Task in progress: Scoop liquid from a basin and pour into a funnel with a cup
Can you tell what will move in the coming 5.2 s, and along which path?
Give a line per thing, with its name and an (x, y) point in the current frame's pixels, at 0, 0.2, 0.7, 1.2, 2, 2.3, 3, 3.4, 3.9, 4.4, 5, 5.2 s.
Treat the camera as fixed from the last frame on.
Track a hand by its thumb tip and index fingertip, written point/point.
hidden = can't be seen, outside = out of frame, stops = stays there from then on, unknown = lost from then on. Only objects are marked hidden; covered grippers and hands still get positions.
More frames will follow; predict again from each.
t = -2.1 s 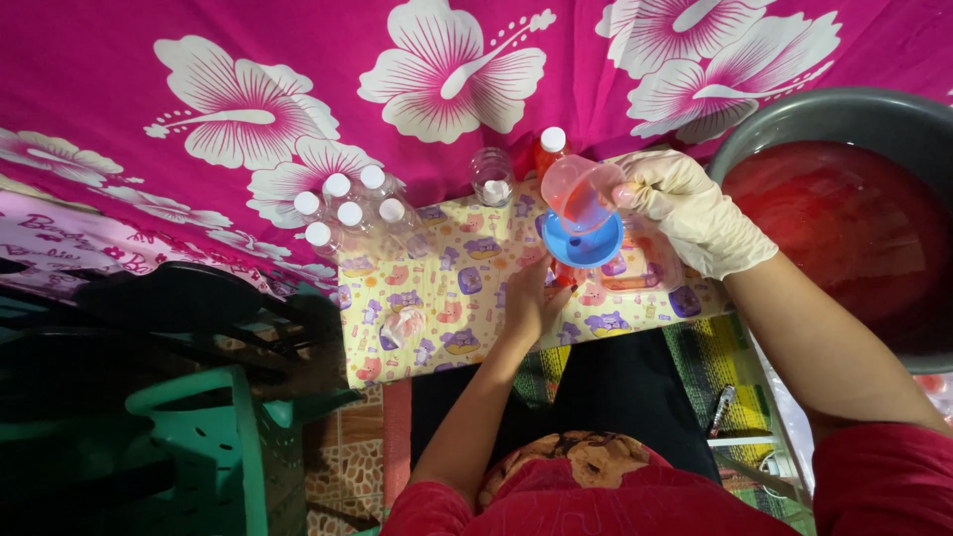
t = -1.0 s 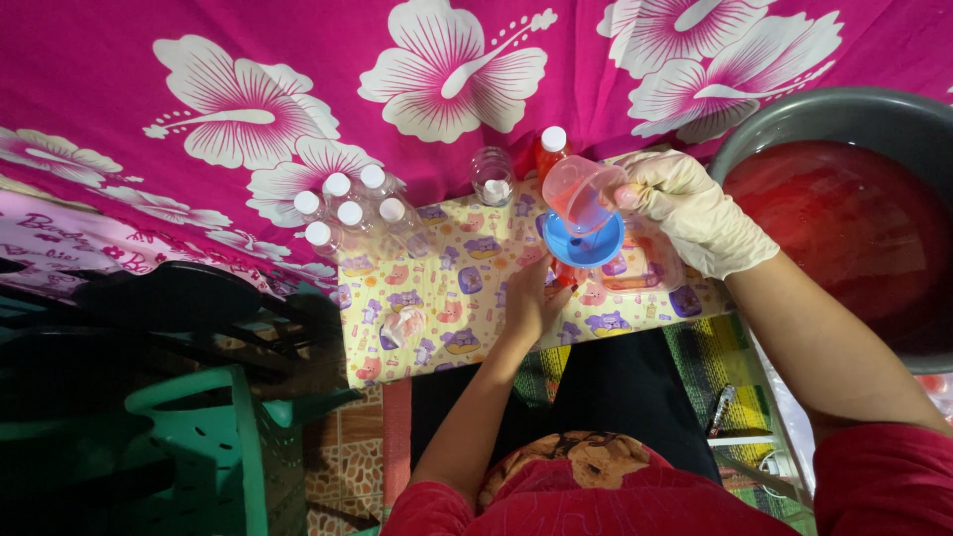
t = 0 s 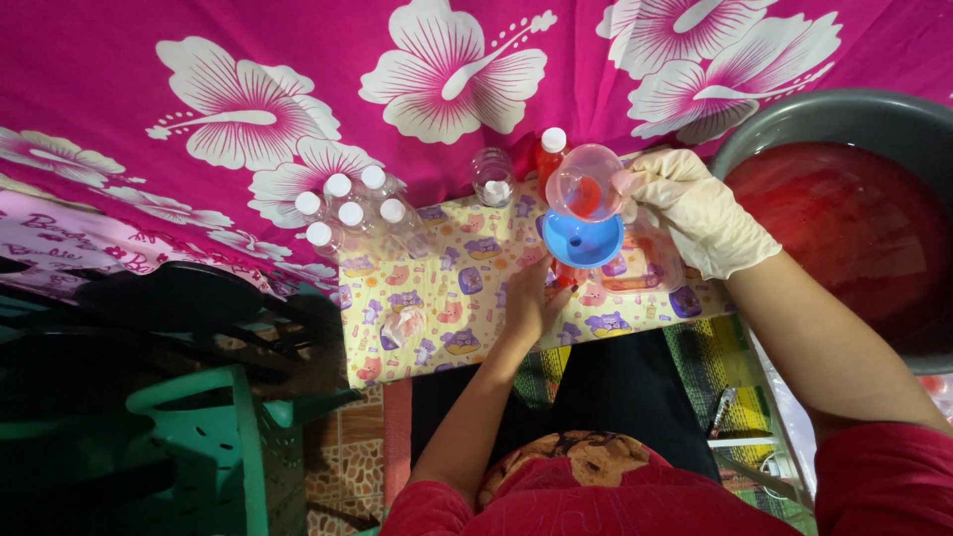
right hand: (602, 185)/(613, 207) (607, 179)/(615, 205) (610, 186)/(630, 213) (610, 189)/(631, 213) (605, 191)/(624, 216) (605, 189)/(625, 216) (609, 184)/(627, 212) (617, 184)/(631, 213) (619, 187)/(626, 211) (614, 186)/(629, 212) (620, 201)/(635, 224) (618, 196)/(634, 222)

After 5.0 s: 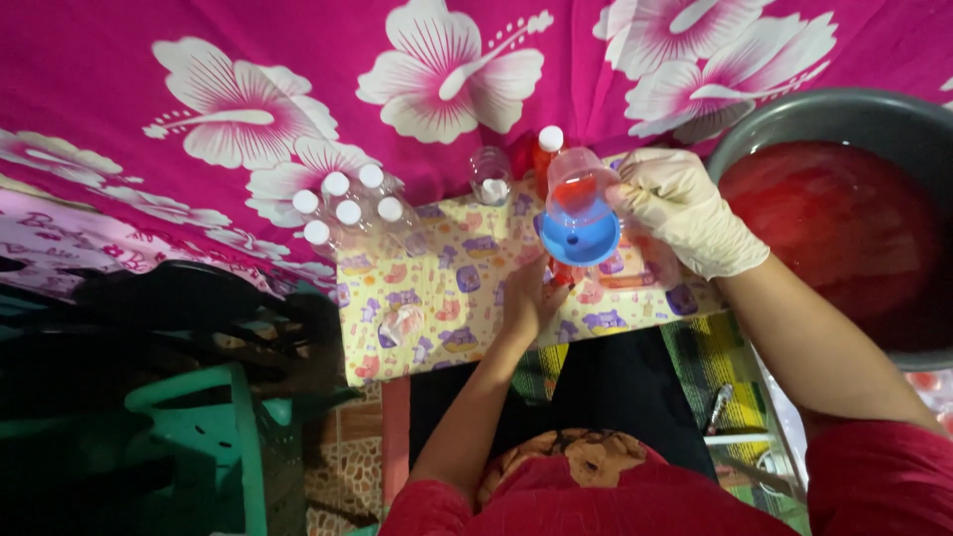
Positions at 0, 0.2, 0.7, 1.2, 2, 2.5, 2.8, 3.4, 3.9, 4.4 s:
clear plastic measuring cup: (576, 183) (577, 185) (578, 184) (579, 183) (581, 182) (582, 180) (583, 178) (587, 171) (603, 156) (612, 133)
right hand: (609, 195)/(624, 219) (607, 191)/(623, 216) (604, 192)/(621, 216) (604, 192)/(623, 214) (607, 190)/(623, 213) (603, 190)/(623, 212) (606, 186)/(626, 208) (612, 180)/(633, 201) (628, 161)/(644, 185) (643, 140)/(660, 160)

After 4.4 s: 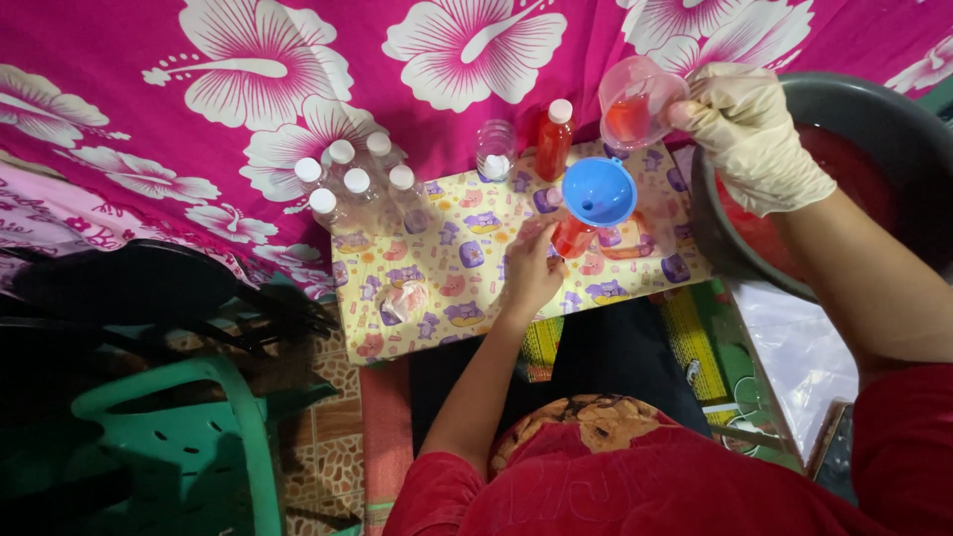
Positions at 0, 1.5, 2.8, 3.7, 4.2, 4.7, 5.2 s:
clear plastic measuring cup: (637, 103) (621, 142) (612, 145) stops
right hand: (668, 109)/(681, 130) (642, 151)/(654, 176) (632, 154)/(649, 176) (632, 148)/(647, 171) stops

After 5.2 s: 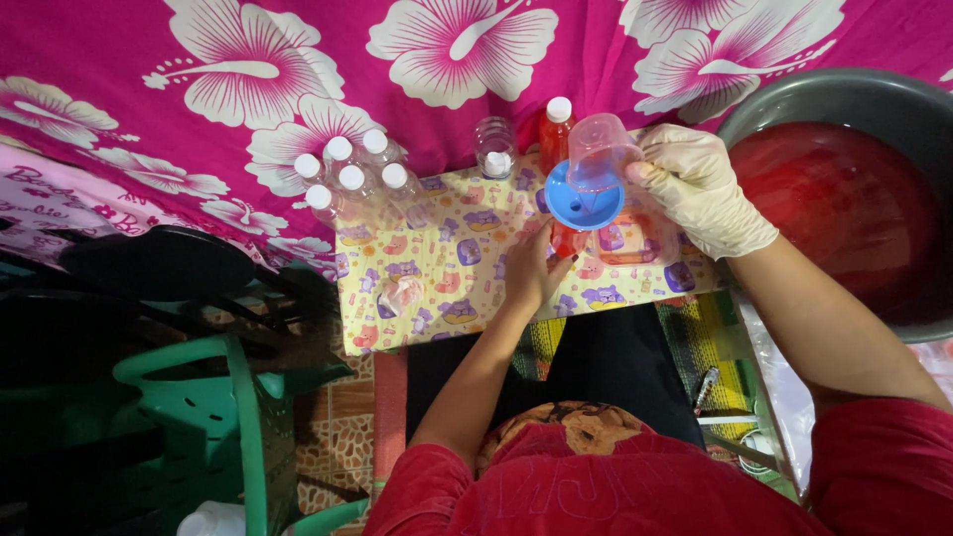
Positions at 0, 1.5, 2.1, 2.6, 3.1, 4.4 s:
right hand: (621, 162)/(633, 182) (624, 169)/(635, 176) (651, 191)/(648, 170) (630, 194)/(639, 165) (619, 191)/(635, 165) (634, 190)/(640, 167)

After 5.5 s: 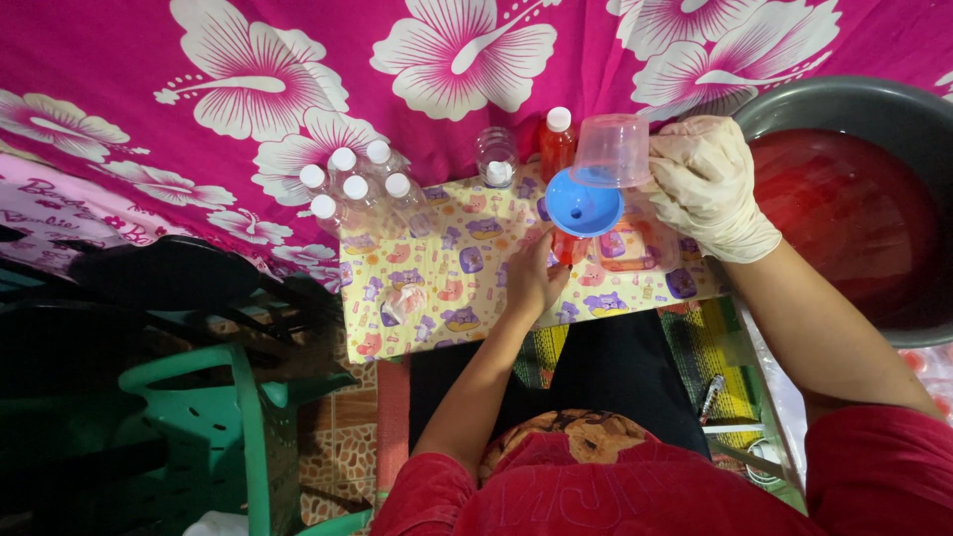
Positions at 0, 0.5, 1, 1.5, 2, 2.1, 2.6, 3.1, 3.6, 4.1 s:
clear plastic measuring cup: (612, 150) (607, 151) (619, 129) (726, 62) (823, 129) (810, 140) (788, 141) (789, 143) (782, 144) (803, 138)
right hand: (641, 189)/(643, 166) (638, 196)/(638, 168) (647, 152)/(661, 171) (761, 57)/(761, 78) (877, 155)/(853, 147) (857, 149)/(835, 156) (817, 156)/(814, 166) (813, 154)/(821, 166) (809, 152)/(797, 169) (819, 147)/(823, 158)

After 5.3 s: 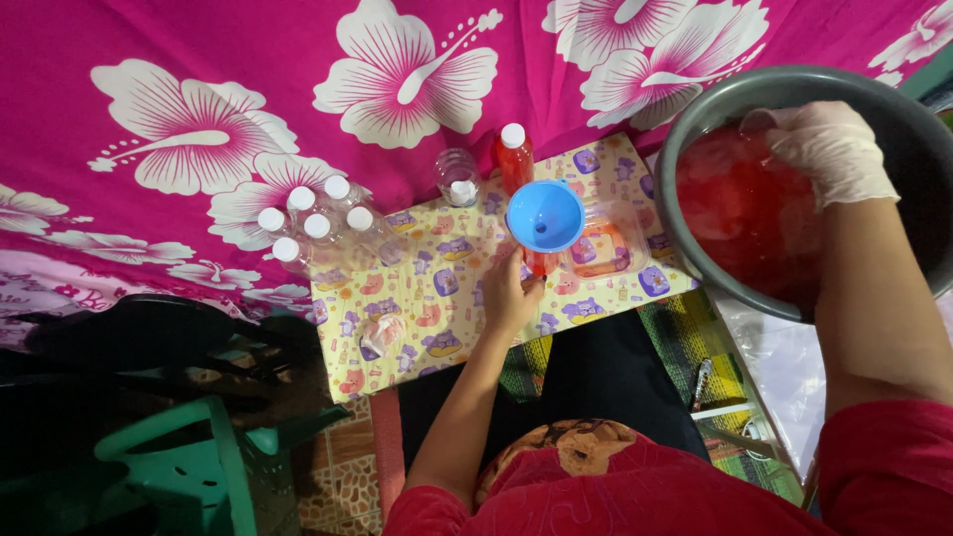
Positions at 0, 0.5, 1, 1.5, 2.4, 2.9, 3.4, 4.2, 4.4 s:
clear plastic measuring cup: (761, 130) (717, 154) (759, 131) (709, 163) (719, 161) (771, 136) (719, 163) (782, 104) (779, 104)
right hand: (768, 139)/(749, 125) (742, 158)/(739, 166) (776, 137)/(771, 135) (739, 168)/(732, 172) (737, 164)/(733, 169) (774, 135)/(783, 136) (733, 162)/(733, 168) (816, 105)/(812, 110) (811, 103)/(809, 108)

